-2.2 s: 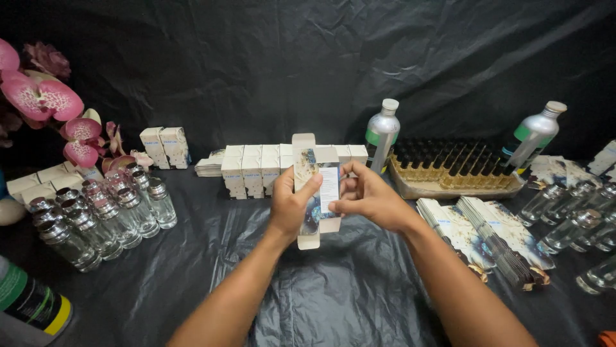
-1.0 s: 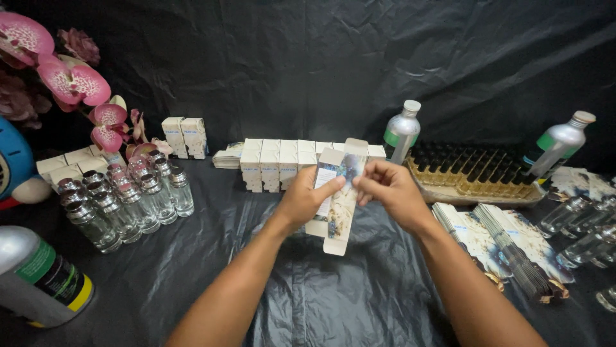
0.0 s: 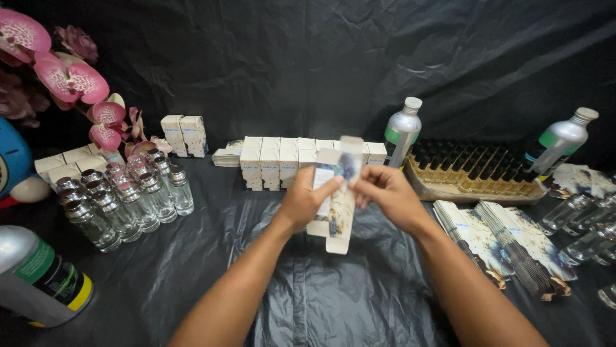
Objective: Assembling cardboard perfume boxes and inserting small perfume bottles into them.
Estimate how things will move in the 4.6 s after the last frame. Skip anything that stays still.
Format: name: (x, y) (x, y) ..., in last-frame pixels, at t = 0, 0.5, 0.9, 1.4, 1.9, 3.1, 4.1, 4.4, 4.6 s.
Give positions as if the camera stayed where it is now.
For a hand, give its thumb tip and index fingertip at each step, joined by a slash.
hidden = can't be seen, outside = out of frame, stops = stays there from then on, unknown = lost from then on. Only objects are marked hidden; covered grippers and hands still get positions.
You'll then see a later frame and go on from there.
left hand: (341, 179)/(336, 193) (337, 170)/(328, 183) (342, 176)/(333, 189) (344, 175)/(340, 167) (347, 184)/(336, 159) (339, 210)/(323, 174) (348, 219)/(324, 173) stops
right hand: (349, 185)/(351, 188) (340, 208)/(345, 207) (351, 186)/(352, 186) (351, 185)/(347, 185) (366, 167)/(366, 164) (333, 146)/(332, 158) (340, 159)/(333, 152) (334, 159)/(332, 155) (345, 158)/(335, 153)

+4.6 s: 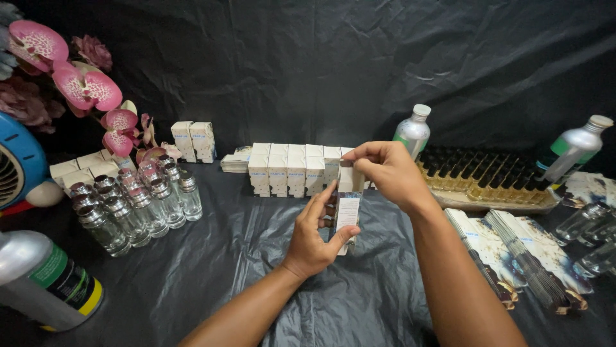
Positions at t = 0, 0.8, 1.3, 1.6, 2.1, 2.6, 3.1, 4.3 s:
right hand: (354, 165)/(343, 160) (342, 166)/(340, 160) (344, 168)/(341, 161) (354, 166)/(343, 161) (353, 168)/(343, 162) (356, 168)/(344, 163) (354, 167)/(346, 163) (344, 189)/(341, 171)

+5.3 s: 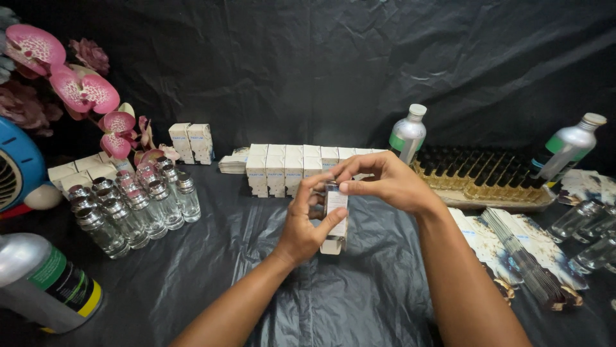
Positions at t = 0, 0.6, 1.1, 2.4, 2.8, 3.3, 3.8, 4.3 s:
printed cardboard perfume box: (336, 212) (344, 196) (384, 201) (434, 202) (383, 205) (341, 209) (336, 214) (337, 212)
small perfume bottle with black cap: hidden hidden hidden (482, 172) (415, 157) (346, 195) hidden hidden
left hand: (344, 209)/(327, 176) (338, 216)/(326, 185) (386, 227)/(377, 202) (440, 218)/(429, 194) (389, 218)/(379, 194) (349, 226)/(337, 201) (345, 224)/(336, 197) (342, 224)/(329, 192)
right hand: (334, 191)/(335, 183) (348, 202)/(351, 153) (392, 216)/(390, 166) (492, 162)/(493, 155) (434, 148)/(433, 133) (352, 189)/(350, 184) (337, 204)/(337, 203) (349, 193)/(356, 169)

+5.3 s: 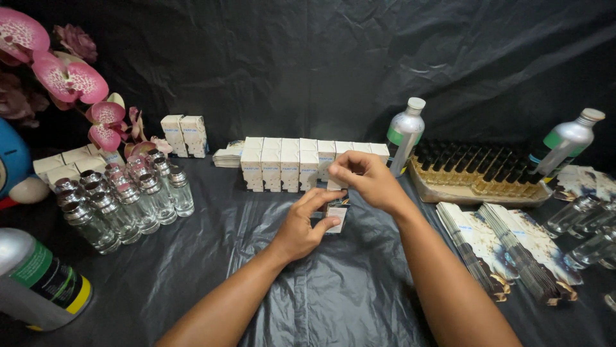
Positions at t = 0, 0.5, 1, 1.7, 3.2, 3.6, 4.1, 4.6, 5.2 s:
left hand: (341, 219)/(345, 194) (341, 219)/(346, 194) (340, 219)/(345, 195) (341, 219)/(344, 194) (342, 220)/(345, 196) (343, 219)/(345, 196) (341, 220)/(344, 194) (337, 215)/(334, 189) (336, 216)/(318, 192)
right hand: (328, 170)/(329, 171) (337, 171)/(331, 169) (341, 172)/(333, 168) (331, 173)/(331, 171) (333, 172)/(332, 171) (337, 173)/(335, 168) (342, 176)/(334, 168) (333, 192)/(333, 181) (332, 200)/(334, 192)

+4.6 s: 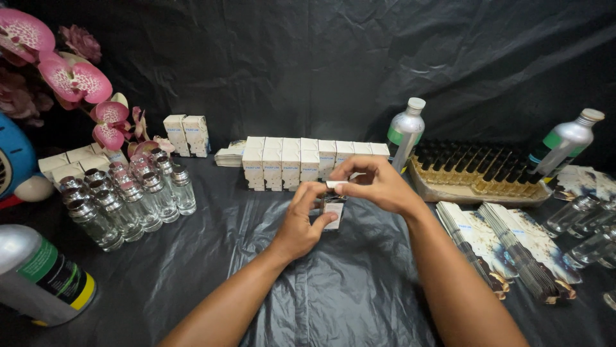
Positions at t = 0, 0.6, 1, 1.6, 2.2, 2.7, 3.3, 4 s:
printed cardboard perfume box: (333, 207) (332, 207) (331, 206) (331, 205) (339, 177) (326, 173) stops
left hand: (337, 214)/(334, 188) (337, 215)/(319, 191) (336, 213)/(320, 191) (345, 223)/(322, 193) (318, 194)/(311, 178) (316, 178)/(315, 154) (320, 172)/(317, 155) (319, 173)/(314, 154)
right hand: (333, 191)/(333, 180) (332, 198)/(335, 191) (329, 201)/(333, 195) (344, 216)/(334, 186) (346, 183)/(346, 167) (336, 175)/(332, 163) (331, 187)/(328, 156) (327, 193)/(328, 156)

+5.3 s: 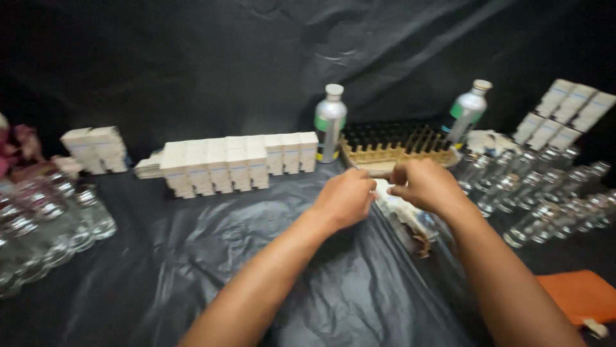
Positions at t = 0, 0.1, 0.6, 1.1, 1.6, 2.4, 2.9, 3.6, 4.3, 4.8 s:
flat printed cardboard perfume box: (406, 210) (406, 210) (407, 205) (413, 189) (361, 171) (285, 179) (268, 170) (271, 175) (270, 174) (266, 169)
left hand: (374, 197)/(370, 194) (384, 205)/(381, 202) (396, 210)/(394, 208) (421, 182)/(398, 173) (379, 173)/(361, 145) (294, 157)/(293, 154) (269, 146)/(272, 149) (278, 151)/(278, 153) (277, 150)/(276, 153) (267, 148)/(263, 146)
right hand: (389, 190)/(396, 185) (397, 202)/(406, 193) (408, 216)/(417, 199) (419, 172)/(418, 164) (361, 157)/(365, 141) (292, 157)/(303, 121) (283, 181)/(288, 149) (289, 158)/(299, 130) (287, 156)/(297, 131) (284, 184)/(285, 153)

